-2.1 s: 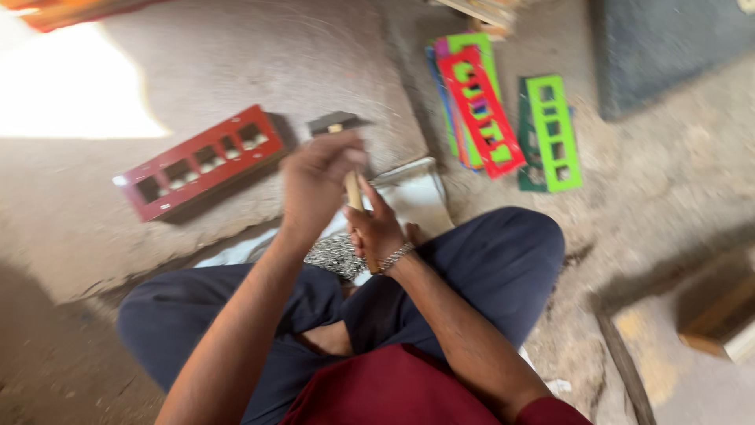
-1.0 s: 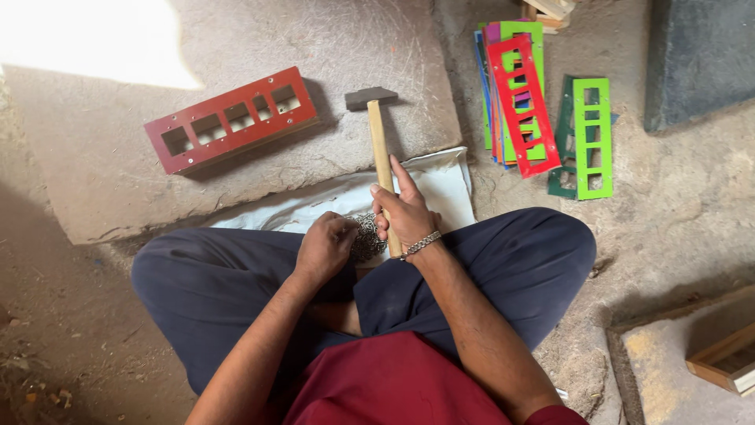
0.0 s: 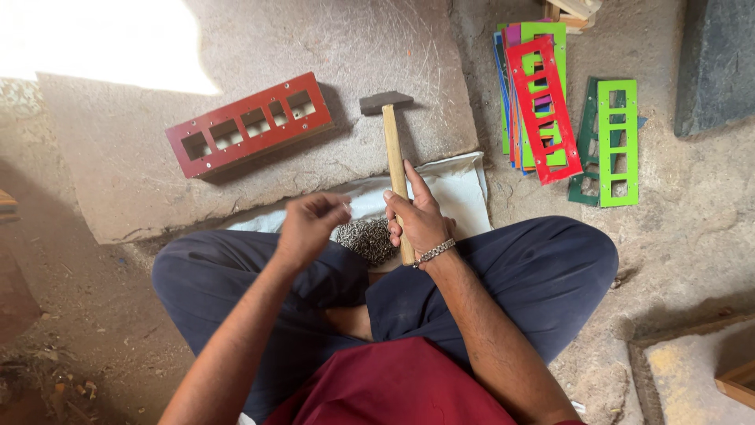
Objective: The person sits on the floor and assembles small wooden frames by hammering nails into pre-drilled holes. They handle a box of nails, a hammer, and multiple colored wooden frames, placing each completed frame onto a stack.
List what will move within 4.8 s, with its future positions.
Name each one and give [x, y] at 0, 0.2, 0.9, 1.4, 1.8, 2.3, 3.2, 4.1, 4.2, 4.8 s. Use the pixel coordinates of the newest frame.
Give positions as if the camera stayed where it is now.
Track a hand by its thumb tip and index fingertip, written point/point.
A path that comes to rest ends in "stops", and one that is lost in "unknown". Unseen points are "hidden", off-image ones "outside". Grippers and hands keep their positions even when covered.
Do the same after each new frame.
wooden-handled hammer: [395, 165] [396, 167] [399, 163] [358, 123] [342, 110] [340, 115] [341, 113] [346, 103] [348, 105] [411, 167]
small metal nail: [349, 207] [341, 187] [317, 126] [297, 78] [296, 80] [296, 80] [296, 80] hidden hidden hidden
left hand: [346, 206]/[346, 201] [288, 126]/[296, 120] [294, 83]/[293, 84] [300, 81]/[303, 86] [297, 85]/[278, 54] [298, 85]/[265, 53] [290, 85]/[252, 51] [273, 83]/[252, 54] [273, 82]/[252, 56] [366, 207]/[365, 185]
right hand: [386, 196]/[405, 162] [386, 197]/[405, 163] [388, 201]/[410, 162] [369, 188]/[377, 139] [363, 171]/[359, 123] [364, 171]/[360, 122] [355, 164]/[358, 115] [363, 162]/[368, 121] [363, 168]/[368, 125] [406, 193]/[418, 161]

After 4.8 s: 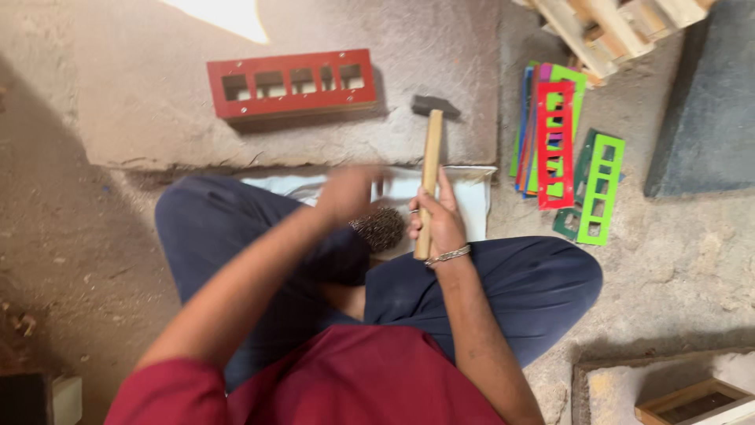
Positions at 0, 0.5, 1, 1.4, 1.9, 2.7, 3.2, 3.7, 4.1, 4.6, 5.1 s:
wooden-handled hammer: [431, 169] [430, 166] [433, 167] [434, 169] [417, 162] [320, 109] [301, 98] [308, 91] [313, 70] [303, 85] [315, 98]
left hand: [379, 196]/[383, 175] [390, 234]/[390, 231] [337, 151]/[337, 150] [239, 65]/[238, 64] [247, 57]/[250, 67] [255, 55]/[256, 63] [249, 59]/[209, 20] [248, 59]/[203, 22] [234, 69]/[189, 22] [227, 79]/[196, 29] [226, 74]/[194, 26]
right hand: [422, 191]/[436, 165] [420, 189]/[434, 161] [422, 190]/[437, 161] [423, 191]/[439, 162] [398, 203]/[427, 161] [330, 168]/[336, 120] [319, 156]/[316, 107] [325, 153]/[327, 106] [330, 139]/[338, 82] [327, 142]/[332, 100] [338, 163]/[343, 121]

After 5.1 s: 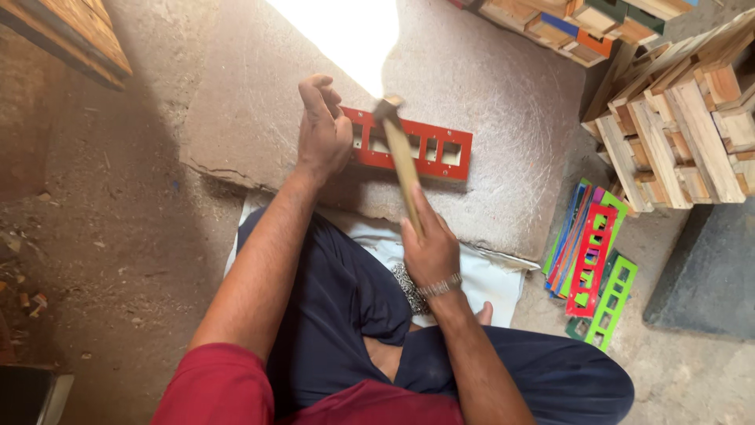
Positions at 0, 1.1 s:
wooden-handled hammer: [403, 163] [584, 201]
wooden frame with dark red faceplate: [398, 144] [416, 135]
left hand: [335, 119]/[327, 73] [411, 124]/[395, 49]
right hand: [406, 227]/[422, 191] [530, 283]/[581, 245]

